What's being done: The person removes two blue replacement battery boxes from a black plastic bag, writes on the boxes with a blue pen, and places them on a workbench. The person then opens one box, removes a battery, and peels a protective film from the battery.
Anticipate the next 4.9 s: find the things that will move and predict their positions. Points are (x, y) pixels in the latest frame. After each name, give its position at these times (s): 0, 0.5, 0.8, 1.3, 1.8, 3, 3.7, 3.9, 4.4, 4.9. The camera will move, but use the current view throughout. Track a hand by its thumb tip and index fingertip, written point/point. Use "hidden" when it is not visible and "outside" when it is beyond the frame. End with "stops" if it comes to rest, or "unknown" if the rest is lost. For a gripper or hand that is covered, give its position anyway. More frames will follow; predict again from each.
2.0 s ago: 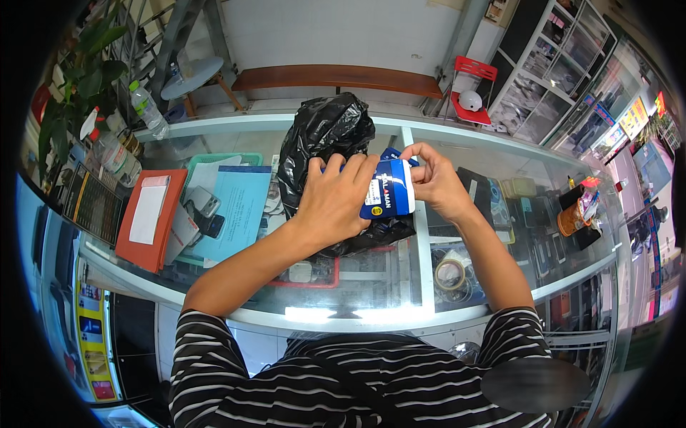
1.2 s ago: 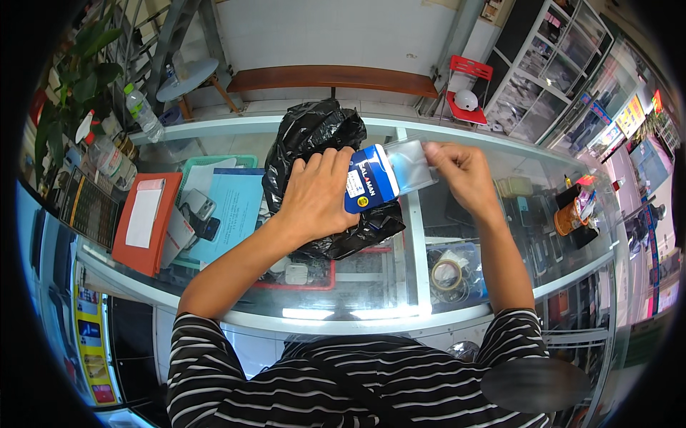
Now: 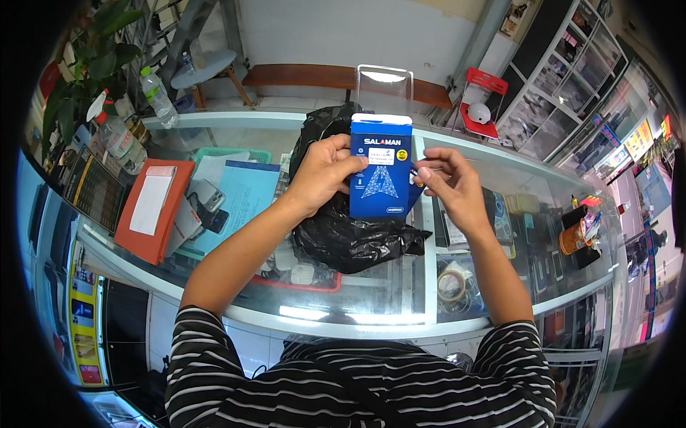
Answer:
blue battery box: (381, 169) (354, 168) (364, 169) (348, 176) (369, 210) stops
blue battery box: (413, 178) (399, 184) (397, 191) (383, 197) (385, 205) (389, 224) (419, 227) (414, 230) stops
battery in a translucent sleeve: (470, 196) (456, 228) stops
clear plastic tray: (384, 91) (375, 123) (392, 120) (372, 141) (382, 160) (382, 160) (382, 160) (382, 160) (382, 160) hidden
black plastic bag: (338, 193) (338, 193) (338, 193) (336, 199) (324, 192) (349, 226) stops
black bundle with yellow rubber bands: hidden hidden hidden hidden hidden hidden (450, 121) (450, 121) (450, 121) (492, 205)
left hand: (366, 160)/(369, 148) (343, 161)/(341, 149) (353, 159)/(351, 147) (334, 159)/(334, 138) (378, 245)/(360, 208) (379, 265)/(367, 217) (429, 265)/(409, 237) (404, 263)/(381, 232) (377, 269)/(349, 223) (357, 264)/(346, 221)
right hand: (421, 170)/(425, 155) (418, 177)/(440, 155) (397, 210)/(416, 181) (389, 225)/(409, 184) (387, 216)/(411, 194) (580, 216)/(578, 217) (597, 249)/(596, 244) (595, 238)/(594, 231) (542, 249)/(541, 246) (477, 224)/(499, 189)

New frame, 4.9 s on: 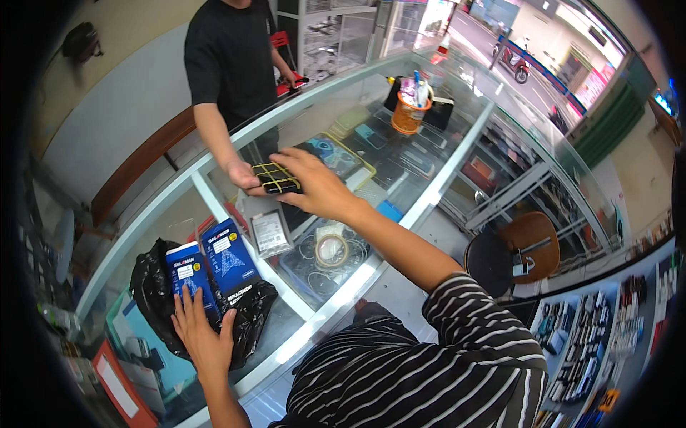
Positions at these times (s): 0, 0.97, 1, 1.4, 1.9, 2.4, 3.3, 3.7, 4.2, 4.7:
black bundle with yellow rubber bands: (275, 179) (507, 155) (501, 154) (478, 153) (482, 153) (440, 144) (436, 136) stops
left hand: (230, 314)/(195, 292) (480, 240)/(474, 225) (477, 237)/(469, 225) (450, 224)/(436, 225) (453, 217)/(440, 221) (446, 220)/(431, 224) (450, 217)/(435, 223) (443, 225)/(428, 231) (457, 220)/(442, 225) (442, 129)/(427, 122)
right hand: (287, 199)/(278, 156) (507, 166)/(500, 161) (500, 164)/(495, 161) (471, 159)/(468, 144) (473, 162)/(471, 155) (442, 143)/(445, 143) (462, 151)/(460, 151) (467, 152)/(464, 150) (473, 143)/(471, 144) (419, 86)/(420, 89)

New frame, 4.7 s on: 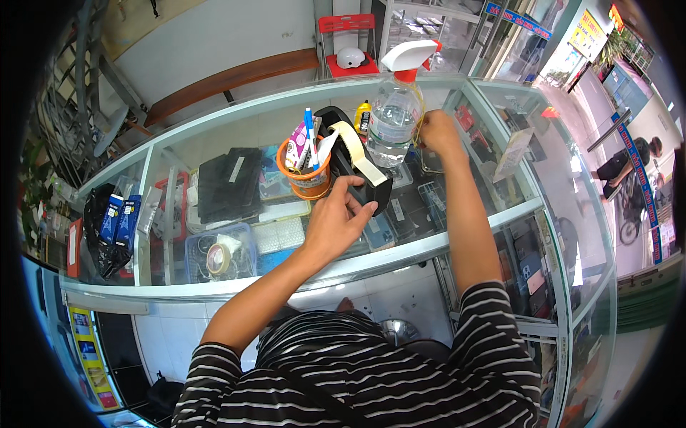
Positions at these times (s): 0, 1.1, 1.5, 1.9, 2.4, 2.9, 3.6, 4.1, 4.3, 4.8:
black tape dispenser: (355, 159) (369, 190) (369, 188) (372, 189) (383, 184) (356, 200) stops
blue marker pen: hidden (459, 226) (494, 246) (439, 176) (443, 237) (446, 268) (145, 176) (156, 177) (159, 180) (160, 188)
piece of masking tape: hidden (419, 241) (459, 234) (423, 157) (441, 211) (454, 203) (155, 149) (158, 152) (163, 154) (163, 162)
piece of masking tape: hidden hidden hidden (403, 216) (390, 248) (378, 276) (117, 208) (130, 199) (133, 201) (134, 204)
left hand: (372, 208)/(359, 186) (399, 251)/(390, 232) (392, 249)/(383, 231) (400, 247)/(388, 228) (407, 243)/(397, 221) (262, 258)/(265, 239) (128, 243)/(119, 217) (157, 246)/(159, 221) (164, 253)/(167, 234) (168, 255)/(168, 240)
right hand: (419, 124)/(424, 129) (422, 233)/(422, 241) (440, 250)/(445, 238) (409, 206)/(425, 168) (422, 251)/(452, 217) (414, 258)/(455, 213) (157, 194)/(164, 151) (168, 189)/(161, 151) (172, 194)/(165, 155) (172, 203)/(167, 163)

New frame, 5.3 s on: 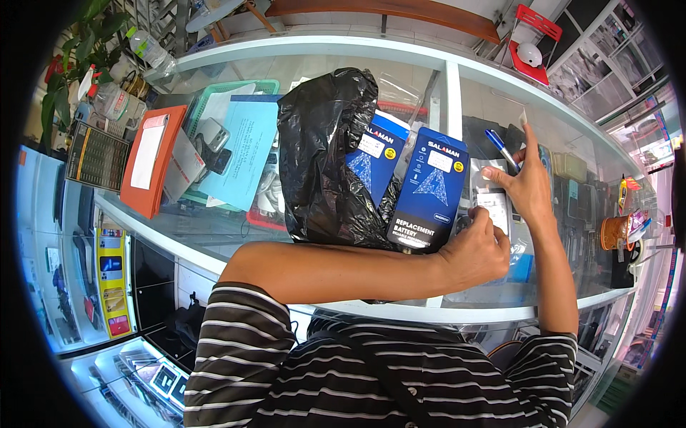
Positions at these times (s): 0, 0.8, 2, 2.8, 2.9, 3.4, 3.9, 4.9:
blue marker pen: (503, 150) (570, 156) (554, 248) (557, 253) (563, 248) (583, 179) (524, 173) (517, 183)
blue pen cap: hidden hidden hidden (511, 274) (514, 272) (508, 263) (494, 247) (487, 248)
piece of masking tape: (524, 116) (546, 139) (556, 215) hidden hidden hidden hidden hidden
left hand: (481, 250)/(487, 231) (492, 252)/(491, 225) (514, 263)/(529, 203) (514, 291)/(465, 291) (518, 287)/(471, 287) (505, 280)/(506, 244) (496, 257)/(506, 219) (489, 256)/(503, 222)
right hand: (484, 176)/(525, 121) (539, 155)/(546, 149) (552, 267)/(544, 240) (526, 282)/(529, 252) (532, 269)/(533, 247) (579, 171)/(567, 165) (502, 160)/(507, 167) (494, 168)/(503, 179)

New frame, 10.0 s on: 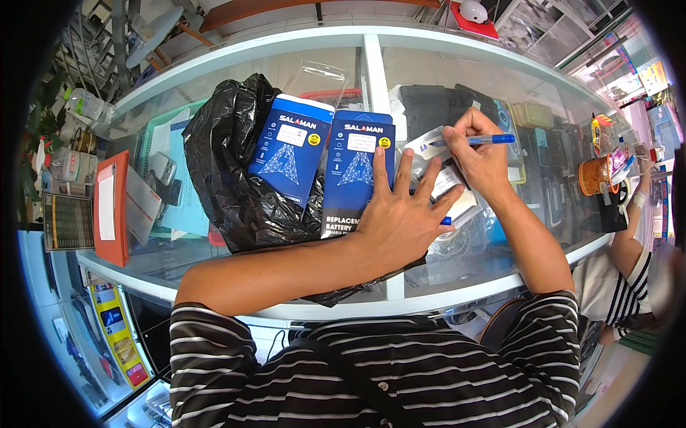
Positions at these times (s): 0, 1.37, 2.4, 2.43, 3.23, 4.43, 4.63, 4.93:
blue marker pen: (473, 141) (471, 142) (476, 143) (476, 143) (485, 132) stops
blue pen cap: (446, 221) (444, 221) (445, 225) (445, 225) (451, 206) stops
left hand: (449, 229)/(458, 190) (445, 229)/(459, 191) (446, 233)/(459, 194) (446, 233)/(458, 195) (455, 216)/(464, 177) stops
right hand: (444, 131)/(455, 141) (443, 130)/(455, 141) (445, 132)/(459, 144) (445, 132)/(459, 143) (458, 119)/(455, 125) (450, 131)/(458, 136) stops

